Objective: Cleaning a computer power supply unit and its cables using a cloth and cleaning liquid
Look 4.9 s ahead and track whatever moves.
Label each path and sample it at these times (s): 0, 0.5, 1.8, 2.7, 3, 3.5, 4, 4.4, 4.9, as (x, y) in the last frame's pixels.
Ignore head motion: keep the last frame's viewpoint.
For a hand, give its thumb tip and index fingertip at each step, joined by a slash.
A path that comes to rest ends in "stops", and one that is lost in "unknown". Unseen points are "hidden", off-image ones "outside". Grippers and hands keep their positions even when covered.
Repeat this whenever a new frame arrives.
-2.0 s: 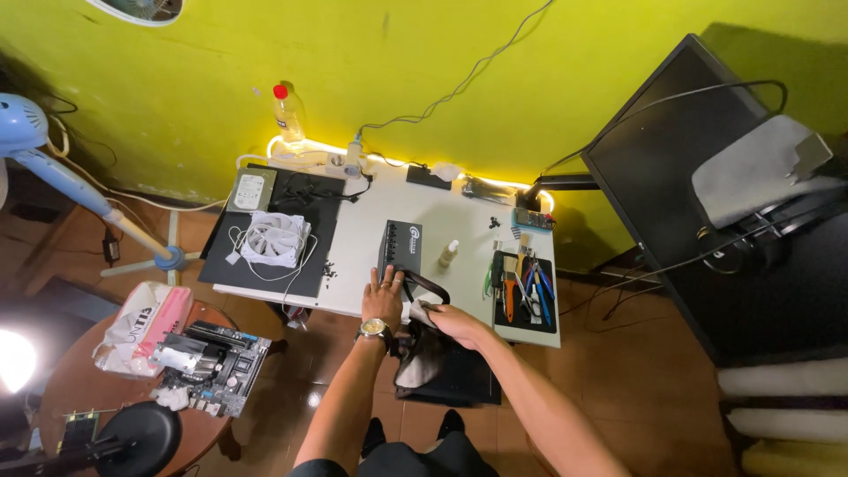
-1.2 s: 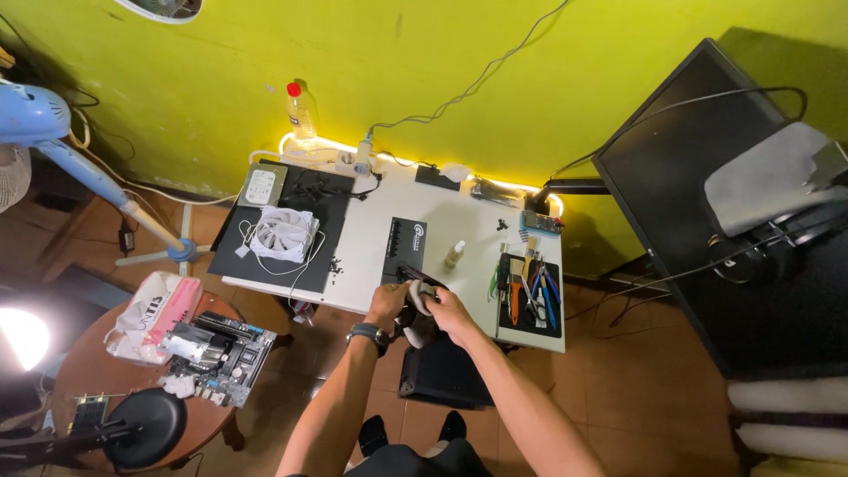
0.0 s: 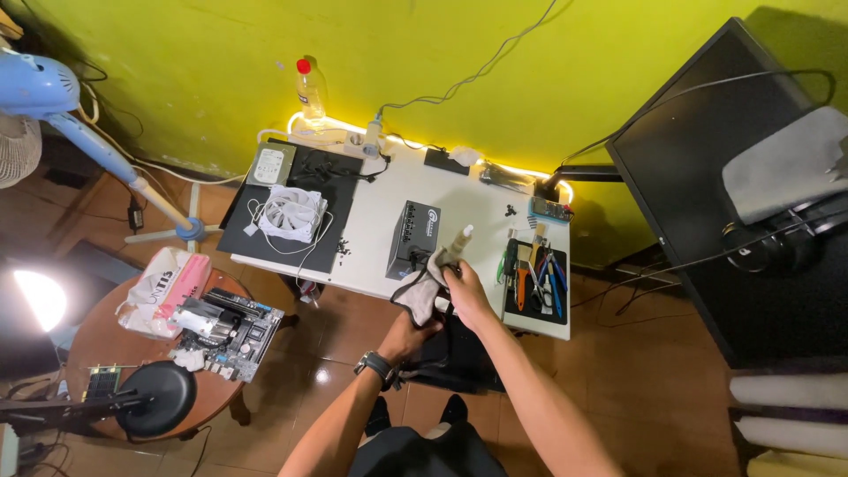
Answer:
grey cleaning cloth: (421, 293) (439, 293) (456, 321) (433, 332) (447, 317) (455, 297) (469, 290) (477, 285) (467, 274)
black power supply cable bundle: (427, 276) (419, 277) (451, 266) (446, 272) (436, 274) (432, 264) (440, 273) (441, 277) (438, 267)
left hand: (447, 326)/(433, 310) (417, 278)/(425, 276) (447, 249)/(458, 262) (436, 236)/(445, 248) (416, 230)/(433, 245) (451, 346)/(441, 341) (447, 353)/(436, 354) (428, 353)/(416, 339) (416, 317)/(419, 319)
right hand: (441, 265)/(440, 264) (447, 262)/(447, 262) (457, 297)/(447, 292) (435, 310)/(423, 296) (447, 314)/(434, 309) (472, 280)/(459, 275) (474, 270)/(465, 271) (483, 275)/(476, 273) (482, 251)/(471, 256)

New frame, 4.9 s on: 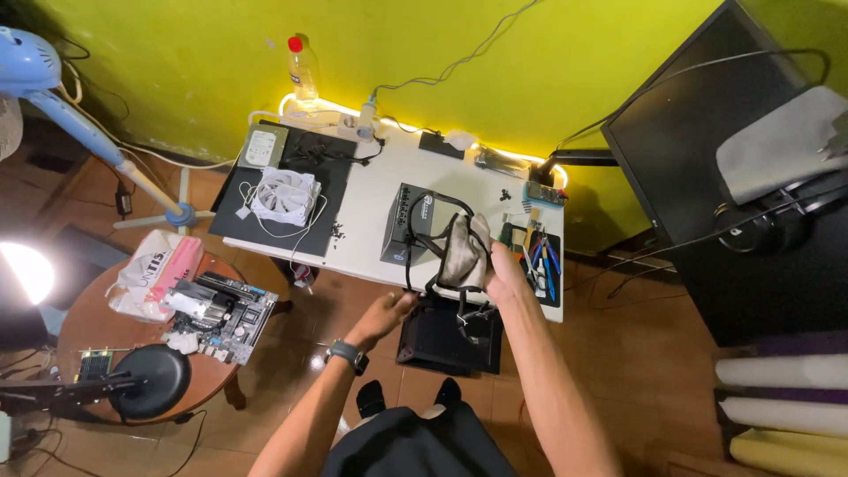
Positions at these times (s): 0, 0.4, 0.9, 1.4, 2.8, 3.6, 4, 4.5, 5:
grey cleaning cloth: (464, 253) (452, 253) (451, 249) (454, 253) (461, 218) (500, 199) (550, 210) (481, 251) (477, 251)
black power supply cable bundle: (435, 246) (427, 249) (418, 215) (419, 214) (435, 206) (446, 215) (445, 214) (441, 208) (438, 214)
left hand: (413, 295)/(416, 298) (448, 190)/(448, 214) (405, 174)/(424, 186) (416, 177)/(430, 190) (431, 145)/(445, 151) (466, 177)/(469, 173) (427, 175)/(432, 166) (471, 215)/(449, 178) (463, 227)/(441, 189)
right hand: (479, 231)/(468, 236) (450, 226)/(442, 235) (452, 240)/(442, 236) (447, 245)/(448, 240) (469, 239)/(466, 227) (490, 208)/(490, 194) (581, 215)/(574, 216) (496, 228)/(492, 212) (485, 224)/(478, 224)

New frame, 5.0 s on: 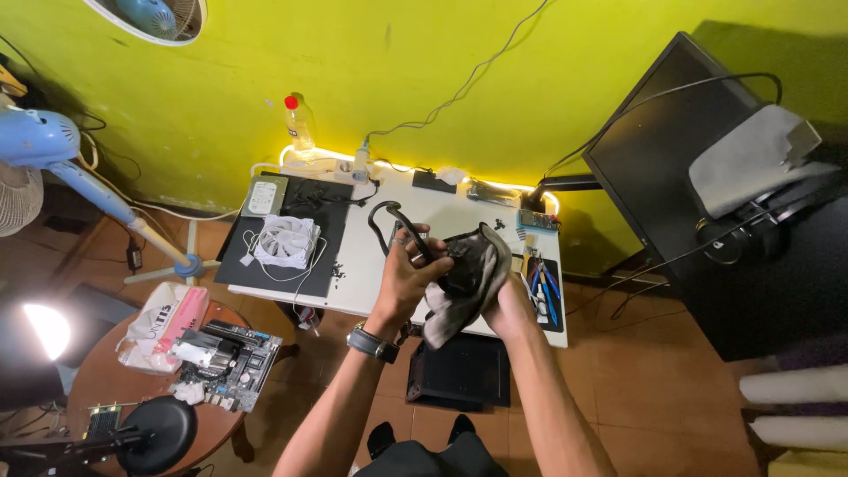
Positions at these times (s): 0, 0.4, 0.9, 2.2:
grey cleaning cloth: (468, 285) (468, 271) (454, 281) (413, 279)
black power supply cable bundle: (427, 252) (411, 239) (390, 256) (396, 295)
left hand: (450, 263)/(428, 228) (437, 229)/(419, 230) (401, 248)/(392, 244) (403, 270)/(399, 285)
right hand: (473, 258)/(467, 259) (472, 278)/(471, 274) (472, 268)/(477, 261) (418, 258)/(408, 279)

